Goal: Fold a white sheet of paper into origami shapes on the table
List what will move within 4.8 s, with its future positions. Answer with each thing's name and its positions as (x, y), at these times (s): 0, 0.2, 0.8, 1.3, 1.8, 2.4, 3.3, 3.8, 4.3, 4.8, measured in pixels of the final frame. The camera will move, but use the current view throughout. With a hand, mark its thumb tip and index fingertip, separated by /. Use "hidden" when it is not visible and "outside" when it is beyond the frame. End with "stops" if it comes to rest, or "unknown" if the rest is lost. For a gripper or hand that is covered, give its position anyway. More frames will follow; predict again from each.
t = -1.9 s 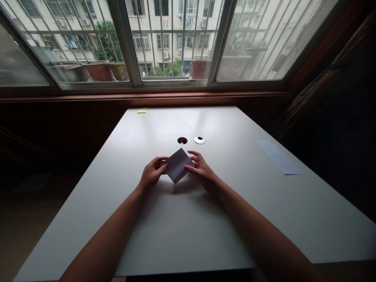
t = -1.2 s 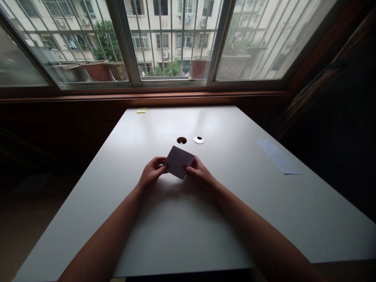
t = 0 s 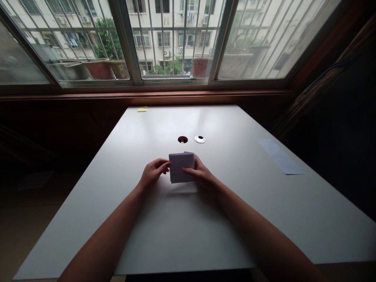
folded white paper square: (182, 168) (182, 168) (185, 165) (188, 162) (186, 163) (181, 173) (182, 174) (175, 174) (181, 172) (182, 162)
left hand: (170, 164)/(170, 163) (170, 164)/(171, 164) (174, 168)/(174, 167) (175, 170)/(176, 172) (177, 173)/(175, 174) (174, 168)/(175, 170) (174, 167)/(174, 172) (168, 162)/(166, 170) (171, 164)/(169, 172) (176, 169)/(173, 172)
right hand: (185, 169)/(185, 154) (184, 169)/(185, 154) (187, 165)/(189, 152) (189, 162)/(191, 153) (187, 163)/(190, 155) (182, 169)/(184, 160) (186, 163)/(188, 166) (181, 166)/(178, 167) (186, 163)/(183, 164) (187, 160)/(186, 157)

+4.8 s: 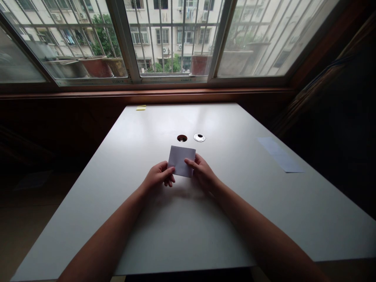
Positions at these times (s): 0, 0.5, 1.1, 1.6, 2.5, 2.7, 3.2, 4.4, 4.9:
folded white paper square: (182, 161) (177, 157) (178, 156) (170, 149) (172, 149) (172, 149) (179, 155) (185, 164) (179, 173)
left hand: (176, 168)/(172, 172) (172, 164)/(168, 169) (171, 162)/(169, 167) (164, 157)/(162, 162) (167, 159)/(166, 163) (167, 159)/(166, 163) (172, 163)/(170, 167) (178, 172)/(177, 175) (175, 170)/(175, 171)
right hand: (187, 159)/(185, 156) (185, 164)/(188, 153) (186, 163)/(188, 153) (186, 164)/(187, 151) (189, 160)/(184, 163) (189, 160)/(184, 164) (187, 161)/(183, 161) (190, 159)/(189, 156) (190, 157)/(189, 158)

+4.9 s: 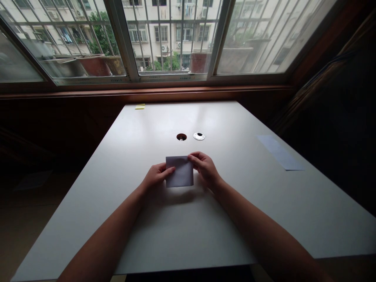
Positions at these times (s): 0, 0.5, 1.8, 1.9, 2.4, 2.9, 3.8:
folded white paper square: (179, 172) (178, 170) (175, 167) (175, 167) (172, 163) (169, 162) (176, 152)
left hand: (175, 169)/(175, 170) (174, 167)/(174, 169) (170, 164)/(172, 167) (170, 163)/(171, 167) (166, 161)/(167, 166) (164, 159)/(165, 163) (169, 161)/(166, 157)
right hand: (190, 156)/(189, 157) (189, 157)/(188, 161) (188, 157)/(189, 166) (188, 157)/(188, 164) (183, 163)/(185, 169) (183, 168)/(182, 170) (186, 162)/(186, 162)

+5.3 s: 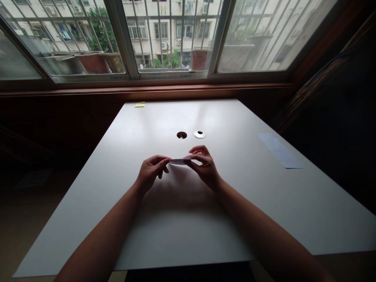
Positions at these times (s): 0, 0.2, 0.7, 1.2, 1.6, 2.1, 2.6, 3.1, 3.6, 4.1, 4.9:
folded white paper square: (180, 161) (179, 164) (180, 166) (182, 169) (183, 173) (182, 179) (181, 181) (180, 180) (178, 177) (180, 166) (173, 172)
left hand: (169, 160)/(170, 160) (169, 160)/(169, 158) (167, 159)/(167, 157) (171, 161)/(170, 157) (172, 163)/(172, 160) (175, 167)/(176, 165) (175, 166)/(174, 169) (175, 166)/(174, 168) (173, 164)/(171, 166) (171, 161)/(172, 163) (173, 165)/(173, 167)
right hand: (187, 161)/(185, 160) (187, 161)/(187, 162) (190, 157)/(192, 162) (188, 158)/(190, 162) (190, 155)/(189, 160) (186, 159)/(187, 165) (185, 159)/(186, 165) (185, 160)/(185, 165) (184, 160)/(184, 166) (190, 154)/(189, 160) (181, 164)/(175, 164)

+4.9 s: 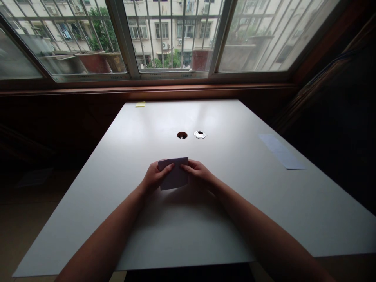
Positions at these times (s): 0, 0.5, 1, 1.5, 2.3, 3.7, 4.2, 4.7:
folded white paper square: (174, 173) (173, 170) (171, 169) (169, 168) (167, 167) (170, 170) (179, 159) (175, 169)
left hand: (174, 166)/(174, 168) (172, 162)/(173, 163) (168, 160)/(169, 163) (167, 159)/(168, 162) (165, 158)/(165, 160) (168, 158)/(170, 159) (157, 152)/(166, 152) (172, 163)/(174, 166)
right hand: (182, 165)/(177, 165) (184, 162)/(186, 169) (182, 165)/(184, 171) (182, 169)/(184, 173) (181, 171)/(184, 175) (185, 169)/(178, 167) (191, 158)/(189, 162) (188, 158)/(188, 164)

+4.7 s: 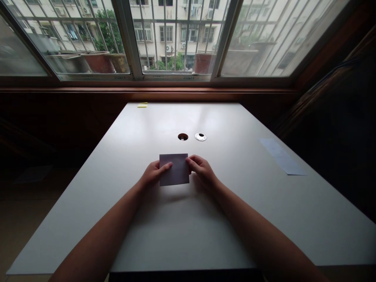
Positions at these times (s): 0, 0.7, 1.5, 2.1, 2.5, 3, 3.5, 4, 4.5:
folded white paper square: (175, 169) (176, 176) (175, 171) (176, 187) (177, 195) (179, 195) (171, 186) (168, 180) (169, 172)
left hand: (172, 164)/(173, 166) (174, 168)/(175, 170) (171, 162)/(173, 168) (172, 165)/(173, 166) (176, 171)/(175, 175) (177, 171)/(176, 176) (168, 164)/(166, 169) (163, 160)/(161, 164) (159, 156)/(159, 161)
right hand: (188, 159)/(187, 165) (189, 160)/(190, 168) (185, 162)/(186, 168) (181, 170)/(186, 176) (179, 174)/(181, 178) (179, 173)/(178, 175) (182, 171)/(182, 173) (186, 168)/(187, 170) (189, 160)/(185, 164)

